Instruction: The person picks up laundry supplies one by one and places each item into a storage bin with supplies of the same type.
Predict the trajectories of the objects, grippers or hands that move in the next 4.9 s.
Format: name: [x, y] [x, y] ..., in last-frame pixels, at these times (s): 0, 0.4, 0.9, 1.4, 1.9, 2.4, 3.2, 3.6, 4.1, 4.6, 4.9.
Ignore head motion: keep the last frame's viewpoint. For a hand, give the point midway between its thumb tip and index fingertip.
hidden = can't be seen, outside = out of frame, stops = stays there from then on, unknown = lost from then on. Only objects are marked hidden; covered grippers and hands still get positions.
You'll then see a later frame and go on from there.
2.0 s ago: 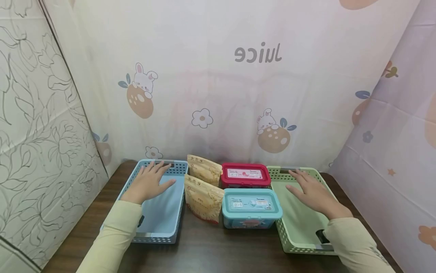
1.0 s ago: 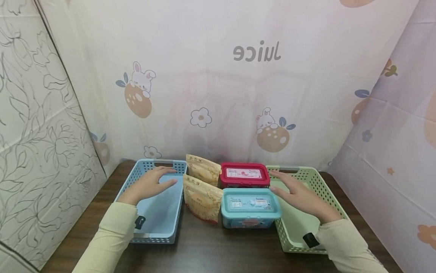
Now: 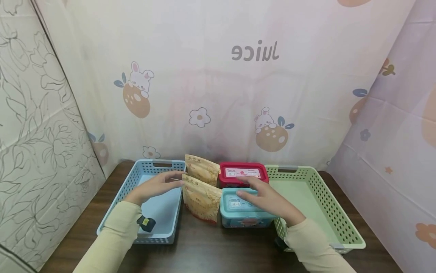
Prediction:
yellow stand-up pouch: [202, 199] [202, 199] [202, 199] [202, 199] [202, 199] [202, 197] [202, 191] [202, 187] [202, 184] [202, 182] [202, 180]
left hand: [191, 178] [191, 182] [191, 186] [191, 188] [192, 187] [192, 185] [192, 177] [192, 171] [192, 167] stops
right hand: [244, 187] [231, 193] [224, 201] [225, 206] [225, 206] [225, 205] [224, 197] [225, 192] [227, 188] [227, 184] [227, 180]

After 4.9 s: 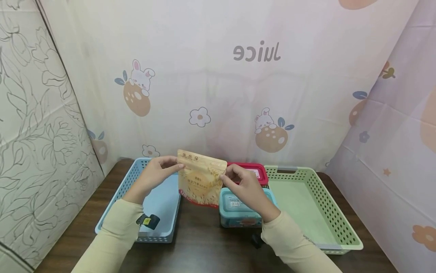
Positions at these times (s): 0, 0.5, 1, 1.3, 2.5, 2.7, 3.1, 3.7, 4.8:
yellow stand-up pouch: [202, 180] [201, 178] [201, 176] [201, 176] [188, 172] [184, 171] [176, 169] [160, 163] [157, 170]
left hand: [189, 165] [189, 166] [187, 164] [185, 165] [171, 161] [167, 160] [158, 158] [142, 152] [142, 159]
right hand: [227, 180] [229, 175] [229, 171] [229, 169] [215, 163] [211, 162] [204, 159] [186, 155] [180, 163]

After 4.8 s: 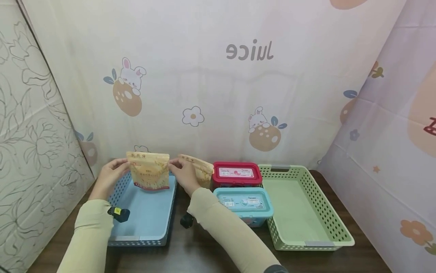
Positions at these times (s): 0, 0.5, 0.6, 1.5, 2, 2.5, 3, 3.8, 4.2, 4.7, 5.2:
left hand: [133, 160] [134, 164] [134, 165] [133, 167] [134, 167] [133, 165] [130, 165] [143, 167] [155, 168] [171, 170] [181, 169]
right hand: [173, 164] [172, 167] [172, 167] [170, 173] [168, 172] [170, 167] [173, 166] [183, 167] [197, 172] [209, 172] [218, 175]

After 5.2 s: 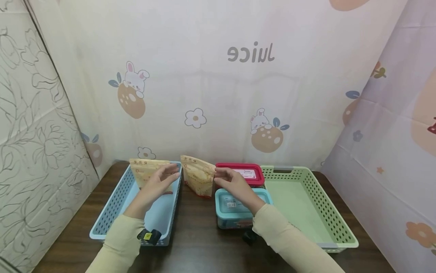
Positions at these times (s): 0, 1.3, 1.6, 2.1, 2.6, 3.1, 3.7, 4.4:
left hand: [183, 170] [192, 161] [191, 161] [190, 162] [195, 165] [194, 168] [196, 165] [195, 161]

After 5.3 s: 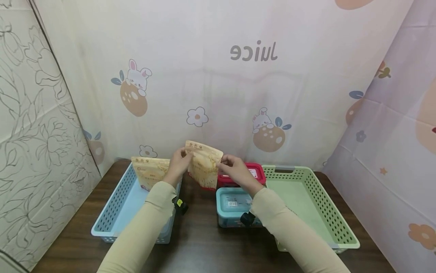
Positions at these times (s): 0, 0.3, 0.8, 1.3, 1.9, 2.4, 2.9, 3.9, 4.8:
yellow stand-up pouch: [204, 165] [204, 161] [204, 158] [204, 157] [204, 159] [204, 161] [203, 165] [201, 166] [185, 169]
left hand: [197, 150] [195, 147] [196, 144] [196, 145] [193, 144] [193, 147] [192, 152] [188, 156] [170, 159]
right hand: [224, 165] [224, 162] [223, 159] [224, 158] [228, 155] [230, 153] [230, 154] [229, 156] [213, 159]

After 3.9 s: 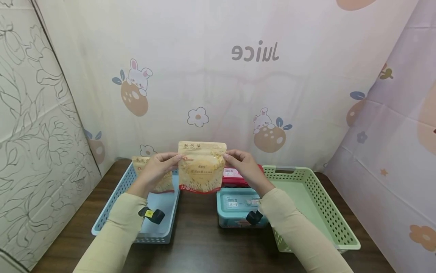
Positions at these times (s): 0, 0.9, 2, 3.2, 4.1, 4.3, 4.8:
yellow stand-up pouch: [202, 167] [185, 170] [151, 179] [145, 188] [143, 193] stops
left hand: [188, 156] [171, 160] [134, 167] [128, 178] [126, 185] stops
right hand: [230, 156] [213, 160] [178, 171] [171, 180] [167, 185] stops

